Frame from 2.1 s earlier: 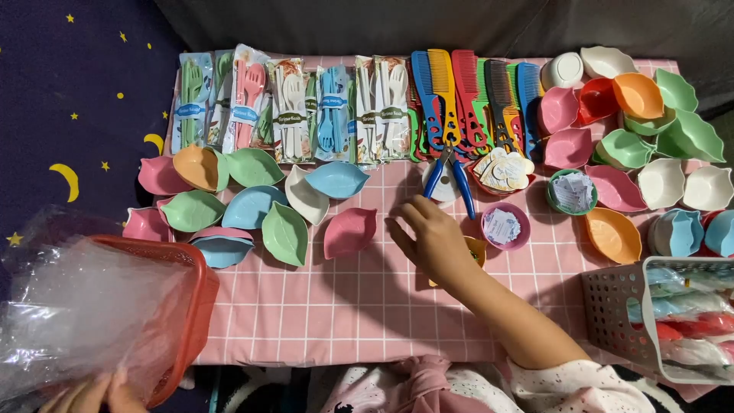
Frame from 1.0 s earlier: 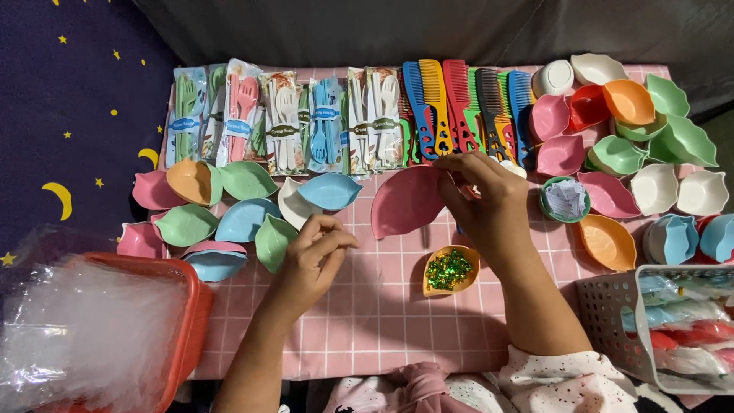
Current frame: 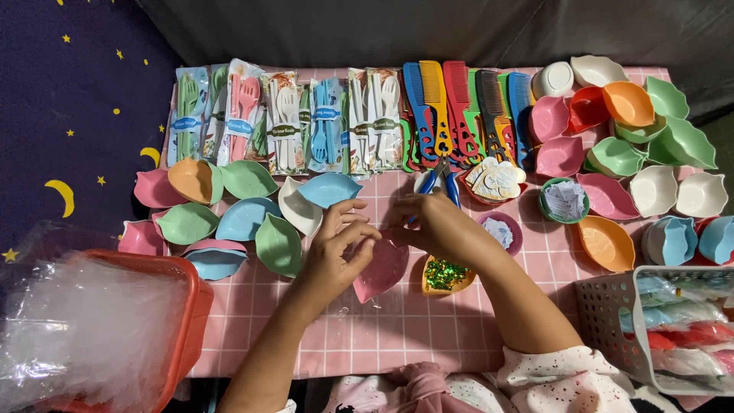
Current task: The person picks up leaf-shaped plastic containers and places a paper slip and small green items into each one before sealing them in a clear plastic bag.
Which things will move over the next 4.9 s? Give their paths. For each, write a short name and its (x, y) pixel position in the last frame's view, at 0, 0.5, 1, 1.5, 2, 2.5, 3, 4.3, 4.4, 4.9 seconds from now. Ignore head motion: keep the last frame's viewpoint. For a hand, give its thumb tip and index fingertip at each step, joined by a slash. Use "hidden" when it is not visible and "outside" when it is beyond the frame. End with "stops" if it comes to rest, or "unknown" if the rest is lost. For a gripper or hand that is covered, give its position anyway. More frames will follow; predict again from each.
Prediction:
pink leaf-shaped dish: (381, 267) (389, 248) (382, 246) (379, 243) (381, 244) (390, 254) (389, 254) (389, 236) (390, 236) (423, 208)
clear plastic bag: (376, 275) (382, 261) (378, 258) (375, 255) (376, 256) (384, 264) (382, 262) (389, 236) (390, 236) (423, 204)
white printed paper slip: hidden hidden hidden hidden (559, 187) (426, 193) (404, 221) (389, 236) (390, 236) (418, 218)
left hand: (371, 245)/(377, 240) (368, 224)/(390, 227) (362, 219)/(390, 224) (357, 219)/(385, 222) (359, 222)/(386, 223) (360, 233)/(378, 238) (374, 227)/(391, 236) (364, 216)/(377, 202) (363, 213)/(379, 203) (390, 171)/(406, 168)
right hand: (387, 234)/(387, 232) (402, 215)/(399, 213) (464, 182)/(455, 174) (577, 188)/(574, 186) (554, 201)/(559, 207) (444, 190)/(427, 179) (412, 208)/(402, 209) (403, 222)/(407, 214) (408, 224)/(407, 210) (441, 192)/(444, 165)

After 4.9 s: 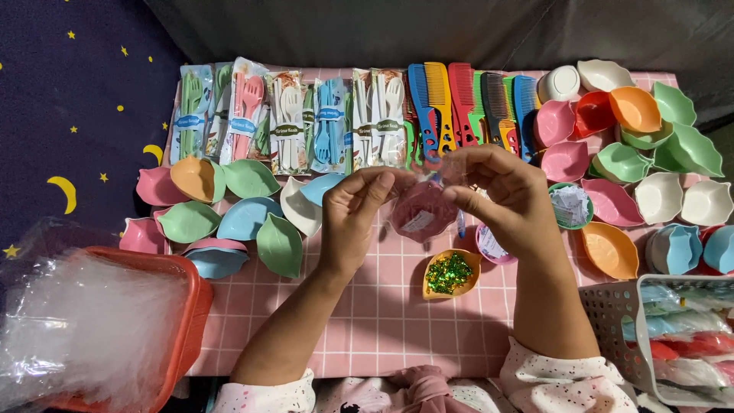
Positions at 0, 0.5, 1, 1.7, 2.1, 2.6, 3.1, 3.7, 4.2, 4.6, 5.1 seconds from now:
pink leaf-shaped dish: (423, 211) (418, 214) (421, 253) (434, 230) (417, 242) (421, 253) (424, 236) (434, 242) (427, 227) (430, 236) (426, 234)
clear plastic bag: (423, 208) (420, 211) (421, 249) (433, 230) (418, 238) (421, 249) (424, 234) (431, 236) (428, 223) (430, 231) (426, 231)
white printed paper slip: (419, 221) (410, 233) (393, 258) (395, 253) (396, 251) (399, 260) (396, 245) hidden hidden hidden hidden
left hand: (391, 174)/(407, 171) (392, 169)/(416, 167) (429, 218)/(442, 224) (434, 219)/(438, 206) (426, 211)/(431, 205) (428, 218)/(437, 213) (427, 210)/(433, 199) (441, 227)/(433, 207) (423, 203)/(422, 197) (423, 210)/(428, 200) (427, 214)/(424, 199)
right hand: (442, 195)/(446, 168) (454, 179)/(455, 177) (450, 212)/(438, 203) (440, 209)/(429, 213) (448, 222)/(440, 212) (447, 229)/(430, 206) (447, 223)/(438, 211) (447, 218)/(439, 208) (447, 222)/(434, 200) (448, 215)/(434, 204) (444, 211)/(432, 181)

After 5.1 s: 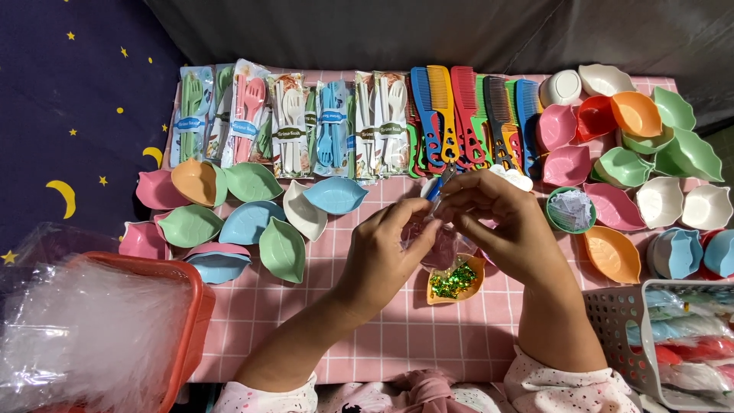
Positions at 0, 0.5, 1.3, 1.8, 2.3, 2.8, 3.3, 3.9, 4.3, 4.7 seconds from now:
pink leaf-shaped dish: (434, 241) (409, 228) (425, 233) (423, 233) (416, 232) (413, 236) (418, 246) (403, 241) (415, 241) (415, 239)
clear plastic bag: (434, 237) (411, 226) (425, 230) (423, 228) (416, 229) (413, 234) (418, 242) (405, 237) (418, 236) (415, 236)
left hand: (434, 220)/(431, 206) (419, 208)/(422, 203) (420, 219)/(419, 199) (413, 209)/(413, 202) (412, 205)/(408, 203) (421, 220)/(415, 207) (419, 213)/(416, 213) stops
right hand: (451, 218)/(439, 187) (440, 229)/(446, 163) (427, 212)/(420, 206) (428, 211)/(422, 196) (417, 217)/(412, 215) (428, 216)/(417, 208) (421, 222)/(412, 214) (426, 219)/(423, 215) (429, 220)/(421, 208) (430, 225)/(425, 222)

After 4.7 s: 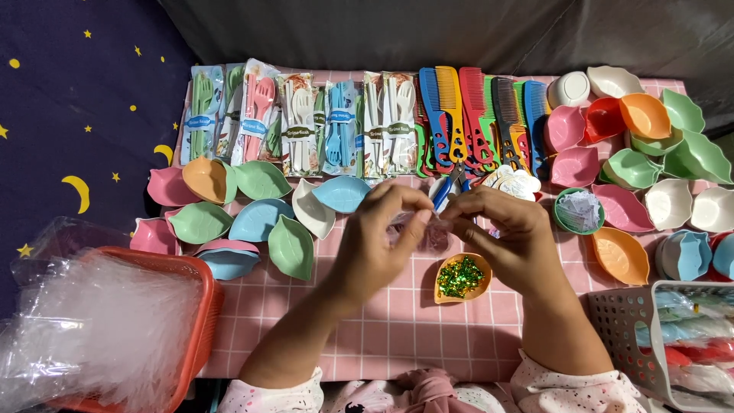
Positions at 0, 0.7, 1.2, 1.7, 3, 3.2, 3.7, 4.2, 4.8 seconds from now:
pink leaf-shaped dish: (427, 236) (419, 275) (425, 224) (419, 215) (408, 289) (410, 294) (414, 287) (423, 249) (418, 248)
clear plastic bag: (427, 233) (417, 277) (425, 223) (417, 214) (407, 289) (409, 294) (411, 288) (422, 248) (417, 247)
white printed paper slip: hidden (401, 298) (427, 244) (430, 236) (393, 301) (394, 306) (400, 299) (429, 255) (425, 261)
left hand: (426, 212)/(430, 207) (438, 224)/(455, 221) (412, 187)/(417, 177) (389, 174)/(397, 173) (435, 251)/(439, 246) (438, 257)/(441, 255) (445, 258)/(448, 258) (414, 222)/(414, 220) (400, 217)/(403, 219)
right hand: (441, 223)/(436, 219) (440, 227)/(432, 219) (448, 207)/(448, 164) (408, 248)/(440, 183) (438, 251)/(417, 238) (439, 254)/(430, 254) (438, 249)/(433, 247) (403, 266)/(430, 221) (401, 276)/(423, 220)

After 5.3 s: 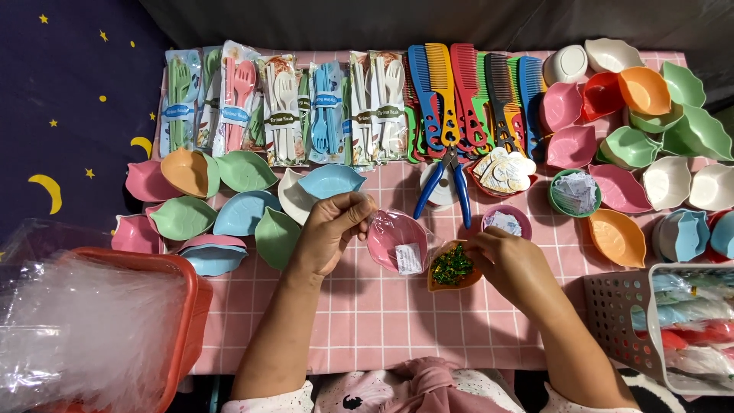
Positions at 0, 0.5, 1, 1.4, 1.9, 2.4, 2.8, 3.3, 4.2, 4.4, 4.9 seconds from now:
pink leaf-shaped dish: (397, 242) (401, 242) (411, 245) hidden hidden hidden (419, 220) (424, 234) (425, 224) stops
clear plastic bag: (397, 242) (401, 242) (410, 244) hidden hidden hidden (419, 218) (423, 232) (425, 220) (422, 211) (425, 211)
white printed paper slip: (408, 258) (409, 260) (408, 258) hidden hidden hidden (419, 235) (422, 254) (433, 239) (429, 227) (429, 230)
shiny green twist tie: hidden hidden (473, 258) (455, 230) (443, 188) (440, 181) (434, 194) (425, 200) (425, 183) (422, 183) (421, 192)
left hand: (370, 201)/(372, 209) (380, 203)/(383, 210) (409, 210)/(413, 211) (448, 256)/(447, 256) (426, 205)/(433, 209) (426, 188)/(425, 191) (420, 181)/(422, 176) (424, 195)/(427, 188) (419, 192)/(422, 179) (415, 186)/(422, 176) (414, 194)/(413, 180)
right hand: (470, 254)/(467, 250) (472, 267)/(475, 264) (478, 264)/(480, 262) (470, 241)/(461, 230) (449, 205)/(446, 192) (456, 182)/(450, 181) (444, 198)/(436, 198) (444, 205)/(439, 204) (429, 192)/(430, 182) (427, 189)/(422, 179) (428, 194)/(425, 186)

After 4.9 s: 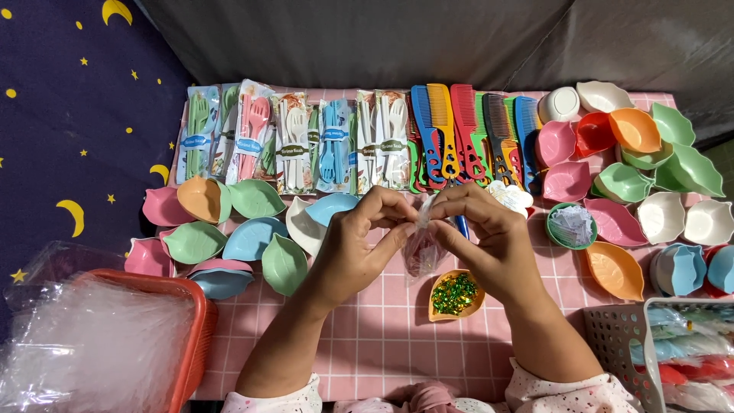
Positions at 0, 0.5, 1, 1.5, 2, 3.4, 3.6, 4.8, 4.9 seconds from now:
pink leaf-shaped dish: (423, 249) (416, 230) (413, 225) (407, 226) (411, 232) (412, 227) (409, 214) (418, 230) (417, 229)
clear plastic bag: (423, 242) (417, 227) (417, 222) (410, 225) (414, 230) (413, 224) (412, 212) (416, 228) (417, 226)
white printed paper slip: (427, 260) hidden hidden hidden hidden hidden hidden (425, 244) (429, 238)
shiny green twist tie: (420, 225) (412, 208) (426, 205) (428, 207) (425, 208) hidden hidden (405, 194) (404, 192)
left hand: (414, 226)/(413, 213) (408, 211)/(397, 207) (425, 211)/(420, 200) (423, 217)/(428, 199) (425, 210)/(425, 203) (429, 218)/(428, 211) (412, 198)/(416, 191) (398, 193)/(396, 192) (395, 192)/(396, 188)
right hand: (426, 226)/(423, 219) (423, 218)/(426, 213) (437, 212)/(438, 205) (434, 209)/(433, 203) (422, 214)/(425, 198) (430, 199)/(428, 201) (436, 202)/(444, 185) (395, 227)/(409, 200) (401, 221)/(408, 196)

